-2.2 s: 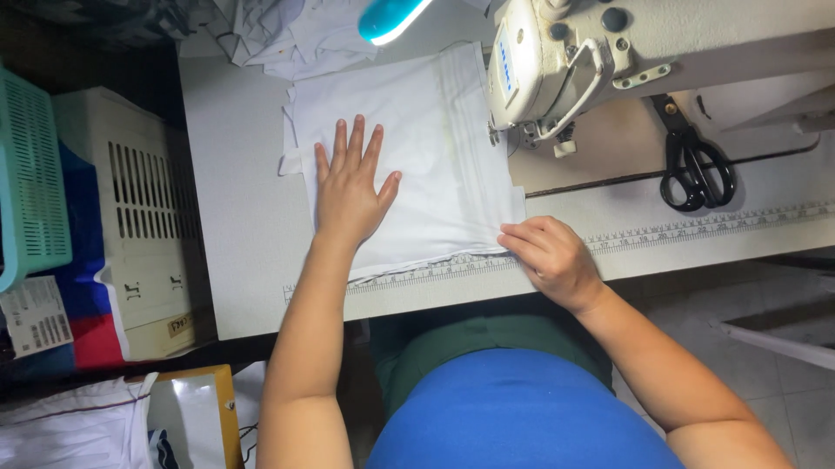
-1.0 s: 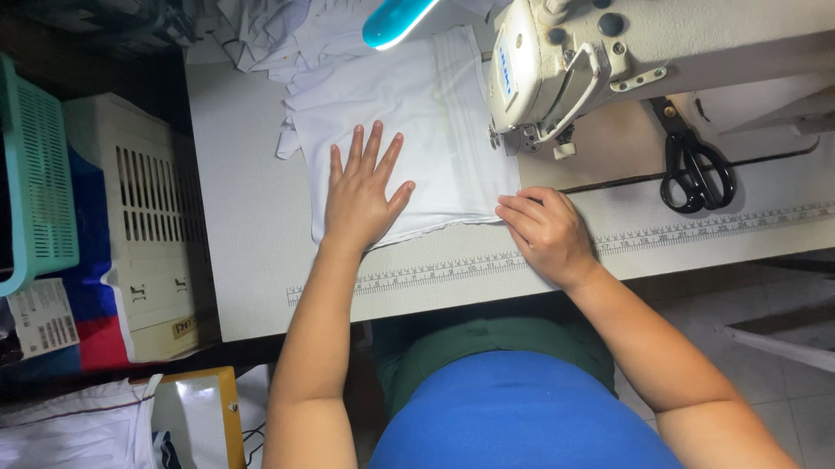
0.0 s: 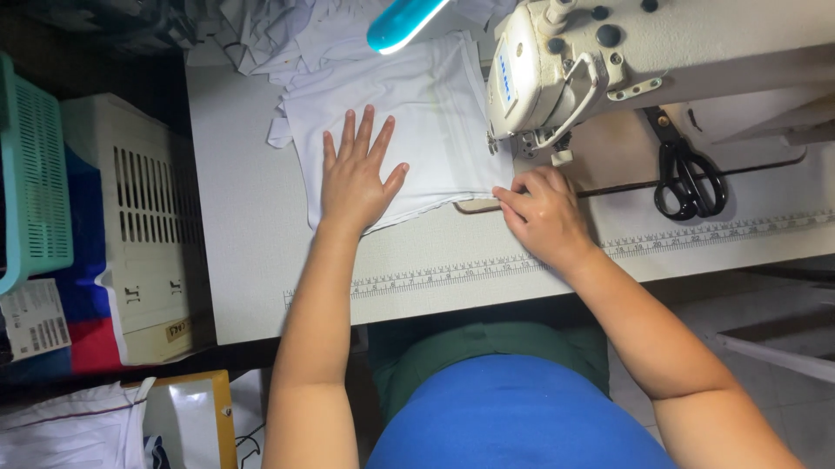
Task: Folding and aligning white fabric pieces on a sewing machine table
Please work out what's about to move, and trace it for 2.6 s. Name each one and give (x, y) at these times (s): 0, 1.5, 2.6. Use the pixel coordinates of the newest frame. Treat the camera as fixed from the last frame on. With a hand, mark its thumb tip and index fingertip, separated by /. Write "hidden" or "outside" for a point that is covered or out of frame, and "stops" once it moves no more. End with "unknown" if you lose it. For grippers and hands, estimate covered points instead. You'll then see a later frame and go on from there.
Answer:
folded white fabric piece: (398, 126) (379, 114) (371, 138)
left hand: (406, 165)/(392, 119) (400, 148)/(382, 105) (397, 174)/(373, 133)
right hand: (502, 201)/(498, 193) (523, 213)/(522, 194) (532, 212)/(527, 201)

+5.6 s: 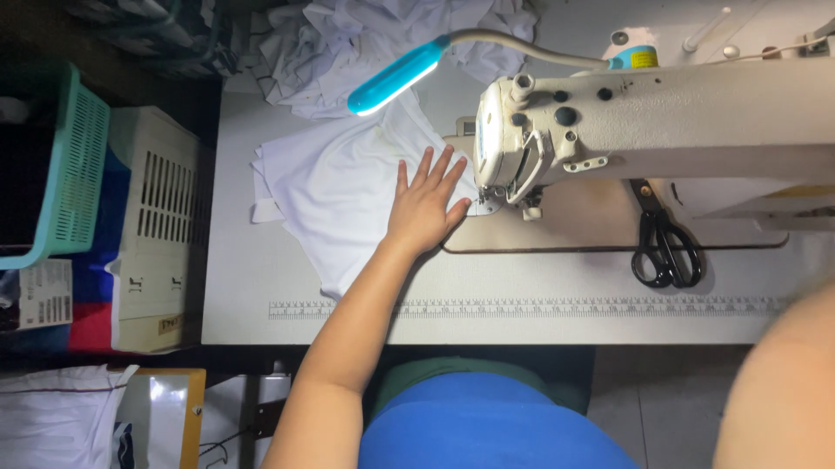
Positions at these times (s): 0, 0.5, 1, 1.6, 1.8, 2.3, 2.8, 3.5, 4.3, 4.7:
folded white fabric piece: (355, 193) (359, 194) (331, 209) (314, 205) (305, 205) (302, 210) (299, 208) (339, 241) (360, 245) (333, 253)
black scissors: (660, 234) (660, 234) (660, 234) (648, 233) (637, 296) (492, 310) (513, 298) (649, 218) (641, 219) (641, 219)
left hand: (469, 200)/(464, 162) (469, 202)/(464, 163) (432, 215)/(426, 177) (434, 216)/(435, 198) (417, 213)/(419, 205) (413, 214)/(409, 212) (404, 214)/(401, 212) (371, 206)/(346, 172) (254, 207)/(248, 201) (302, 232)/(290, 197)

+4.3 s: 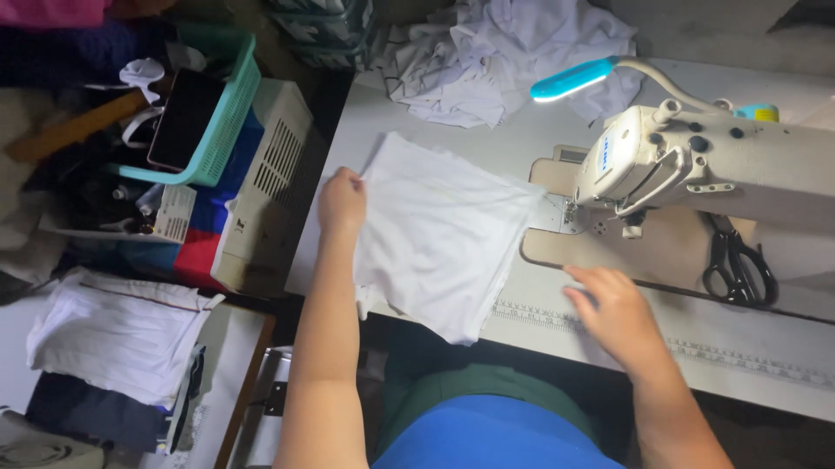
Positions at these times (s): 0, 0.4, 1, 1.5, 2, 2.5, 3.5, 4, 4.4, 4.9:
folded white fabric piece: (441, 237) (430, 231) (409, 228) (408, 220) (415, 209) (425, 203) (412, 200) (414, 209) stops
left hand: (360, 182)/(356, 176) (405, 209)/(399, 177) (404, 221)/(386, 191) (451, 180)/(455, 153) (489, 254)/(471, 244) (446, 228)/(443, 232) (459, 225)/(457, 227) (353, 234)/(346, 209) (349, 239)/(342, 209) (344, 242)/(339, 212)
right hand: (571, 287)/(569, 269) (469, 306)/(462, 267) (491, 266)/(489, 242) (497, 309)/(491, 288) (519, 284)/(521, 266) (499, 265)/(495, 253) (437, 250)/(441, 244) (400, 257)/(400, 248) (465, 270)/(460, 260) (484, 282)/(477, 271)

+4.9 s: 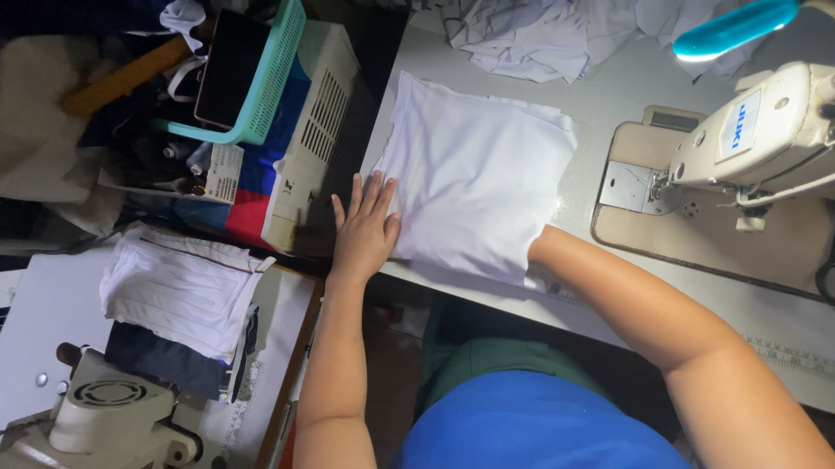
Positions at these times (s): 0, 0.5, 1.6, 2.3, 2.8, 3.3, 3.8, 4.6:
left hand: (397, 214)/(392, 180) (478, 241)/(467, 195) (480, 241)/(472, 204) (503, 224)/(503, 222) (514, 228)/(514, 228) (514, 223)/(511, 223) (512, 216)/(513, 219) (510, 223)/(510, 225)
right hand: (548, 265)/(540, 252) (552, 265)/(541, 251) (540, 226)/(521, 206) (562, 240)/(557, 234) (536, 180)/(538, 176) (508, 239)/(515, 238) (501, 246)/(502, 241) (526, 220)/(534, 216)

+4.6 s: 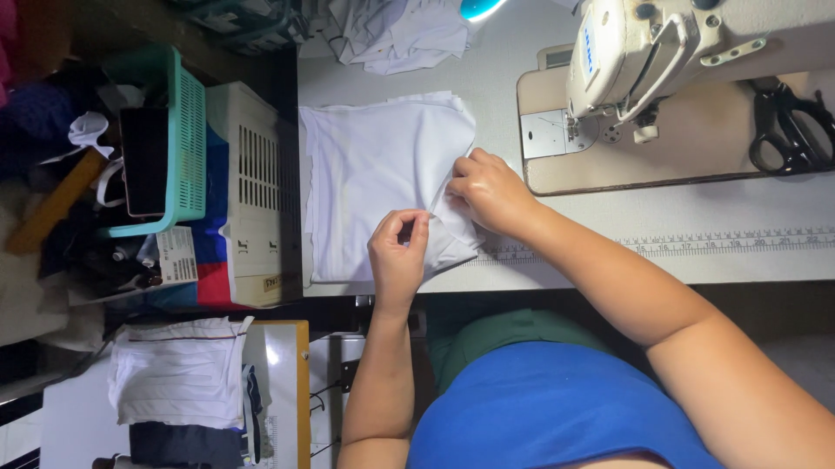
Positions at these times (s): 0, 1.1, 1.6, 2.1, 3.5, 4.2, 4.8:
folded white fabric piece: (388, 188) (390, 184) (390, 185) (391, 188) (388, 179) (396, 187) (414, 190)
left hand: (424, 213)/(426, 215) (436, 213)/(439, 213) (448, 222)/(453, 211) (436, 232)/(425, 195) (382, 181)/(351, 151) (393, 176)/(362, 148) (447, 113)/(446, 94)
right hand: (453, 201)/(458, 196) (465, 262)/(472, 250) (476, 272)/(474, 267) (481, 236)/(482, 230) (413, 284)/(400, 224) (488, 289)/(463, 248) (506, 267)/(495, 263)

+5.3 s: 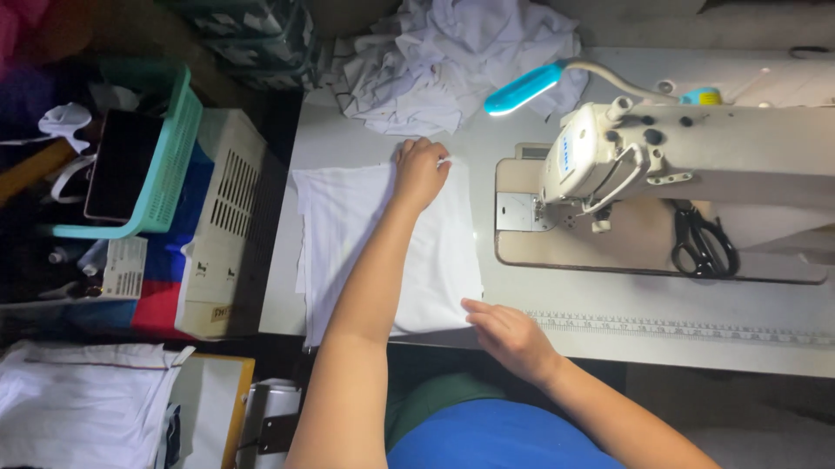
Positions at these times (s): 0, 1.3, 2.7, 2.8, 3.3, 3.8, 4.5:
folded white fabric piece: (389, 248) (457, 284) (467, 282) stops
left hand: (448, 164)/(446, 155) (540, 217)/(535, 202) (540, 248)/(548, 217) (540, 246)/(549, 216) (541, 245)/(554, 220) (522, 243)/(533, 211) (375, 254)/(369, 239)
right hand: (474, 322)/(468, 316) (525, 385)/(514, 381) (535, 370)/(526, 366) (536, 369)/(528, 364) (539, 368)/(531, 364) (536, 374)/(530, 369) (535, 380)/(527, 377)

